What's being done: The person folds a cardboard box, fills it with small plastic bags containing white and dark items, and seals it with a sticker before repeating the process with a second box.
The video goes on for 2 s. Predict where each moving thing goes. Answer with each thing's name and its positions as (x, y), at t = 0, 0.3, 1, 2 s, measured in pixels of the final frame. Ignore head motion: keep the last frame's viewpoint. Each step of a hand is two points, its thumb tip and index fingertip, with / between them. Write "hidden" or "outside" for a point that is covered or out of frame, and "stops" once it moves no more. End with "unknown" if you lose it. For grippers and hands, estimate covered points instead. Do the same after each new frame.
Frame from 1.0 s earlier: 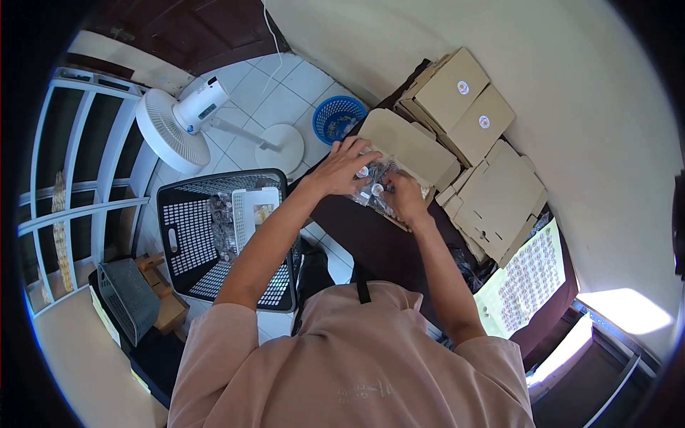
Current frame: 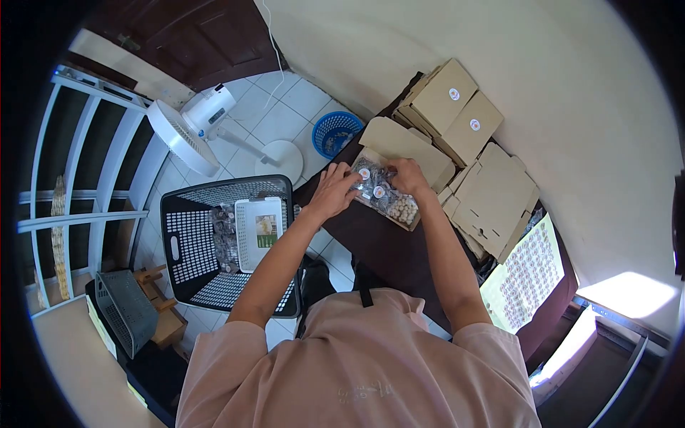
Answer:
left hand: (357, 194)/(360, 181) (357, 183)/(356, 170) (360, 157)/(360, 151) (359, 195)/(356, 190)
right hand: (395, 179)/(386, 167) (433, 172)/(438, 166) (434, 184)/(436, 187) (419, 205)/(428, 195)

